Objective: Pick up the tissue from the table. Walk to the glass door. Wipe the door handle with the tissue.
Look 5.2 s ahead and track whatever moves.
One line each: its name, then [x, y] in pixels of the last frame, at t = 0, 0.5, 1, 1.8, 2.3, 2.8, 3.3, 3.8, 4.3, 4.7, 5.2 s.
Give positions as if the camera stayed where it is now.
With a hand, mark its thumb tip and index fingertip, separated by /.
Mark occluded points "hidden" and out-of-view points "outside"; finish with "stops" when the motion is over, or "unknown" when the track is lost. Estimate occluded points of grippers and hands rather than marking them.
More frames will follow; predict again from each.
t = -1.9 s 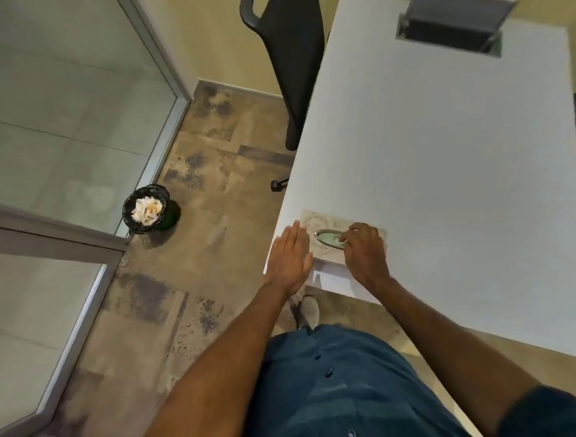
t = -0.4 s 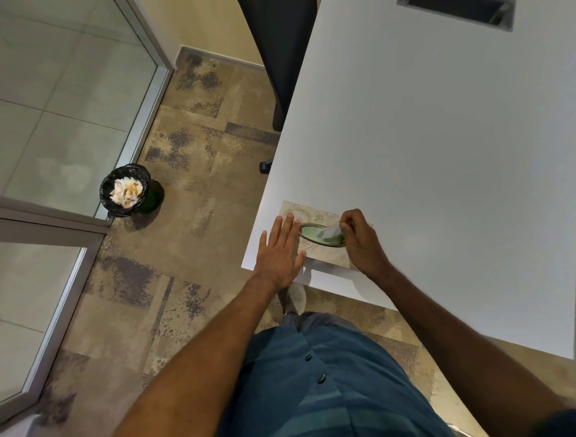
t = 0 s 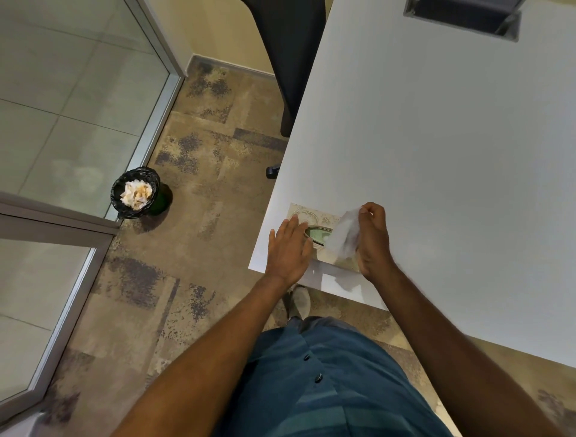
white tissue: [343, 234] [227, 232] outside outside outside outside outside outside outside outside outside
left hand: [306, 237]/[304, 222] [218, 225]/[224, 236] outside outside outside outside outside outside outside outside outside
right hand: [361, 211]/[358, 210] [228, 194]/[221, 193] outside outside outside outside outside outside outside outside outside

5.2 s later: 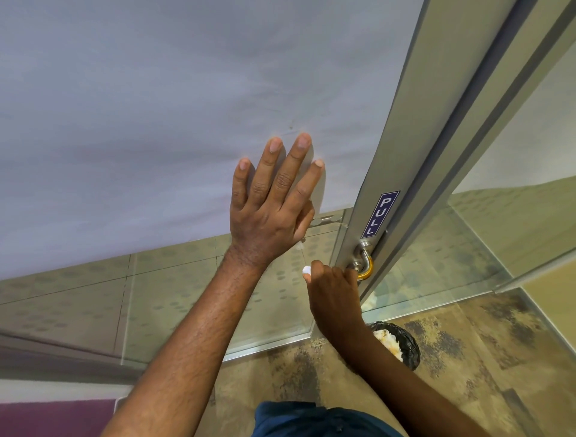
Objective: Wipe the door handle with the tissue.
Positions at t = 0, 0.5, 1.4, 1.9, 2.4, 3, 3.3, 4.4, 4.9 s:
white tissue: [307, 270] [307, 261] [310, 267] [311, 270] [313, 275] hidden hidden hidden [337, 286]
right hand: [313, 287]/[317, 276] [307, 271]/[317, 281] [315, 280]/[322, 283] [329, 287]/[320, 266] [326, 289]/[325, 281] [312, 274]/[314, 279] [332, 295]/[318, 264] [334, 285]/[336, 280] [343, 285]/[342, 278]

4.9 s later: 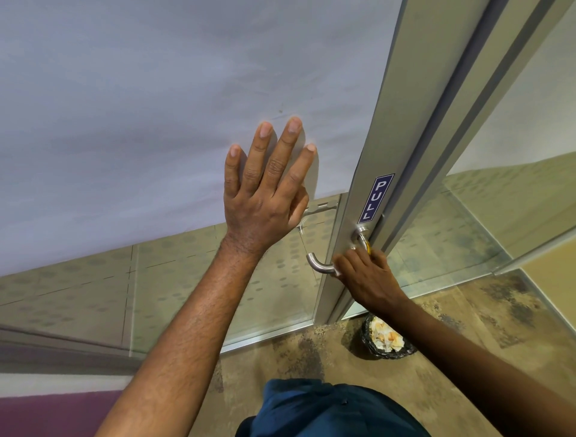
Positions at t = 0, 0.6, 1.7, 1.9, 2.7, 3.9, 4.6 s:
white tissue: [336, 271] [338, 269] [354, 261] [351, 260] [359, 250] [361, 254] [359, 247]
right hand: [341, 270]/[340, 263] [340, 267]/[345, 263] [358, 274]/[357, 257] [363, 270]/[362, 257] [363, 253]/[358, 255] [363, 254]/[367, 252] [368, 249]/[357, 254]

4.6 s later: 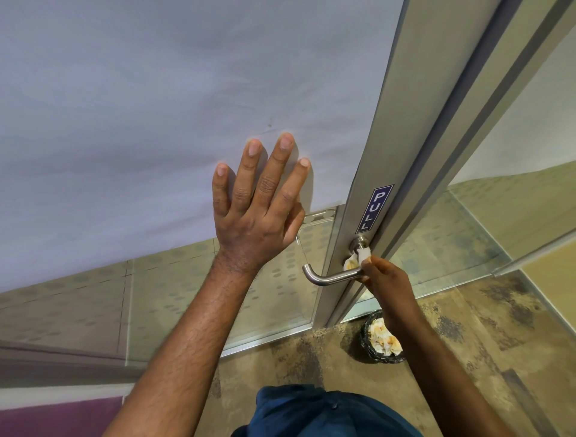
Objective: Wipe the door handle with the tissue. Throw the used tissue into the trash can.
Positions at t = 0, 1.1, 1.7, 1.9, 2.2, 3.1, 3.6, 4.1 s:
white tissue: [357, 259] [351, 260] [346, 274] [349, 273] [355, 258] [348, 277] [365, 310] [435, 334]
left hand: [284, 189]/[291, 153] [284, 187]/[292, 153] [285, 188]/[292, 153] [285, 188]/[292, 153] [286, 189]/[291, 153] [282, 189]/[289, 152] [295, 204]/[305, 177] [411, 307]/[418, 293]
right hand: [366, 261]/[355, 265] [354, 250]/[349, 259] [363, 267]/[343, 270] [368, 266]/[349, 266] [360, 251]/[347, 262] [338, 270]/[319, 278] [367, 304]/[352, 299] [443, 341]/[435, 334]

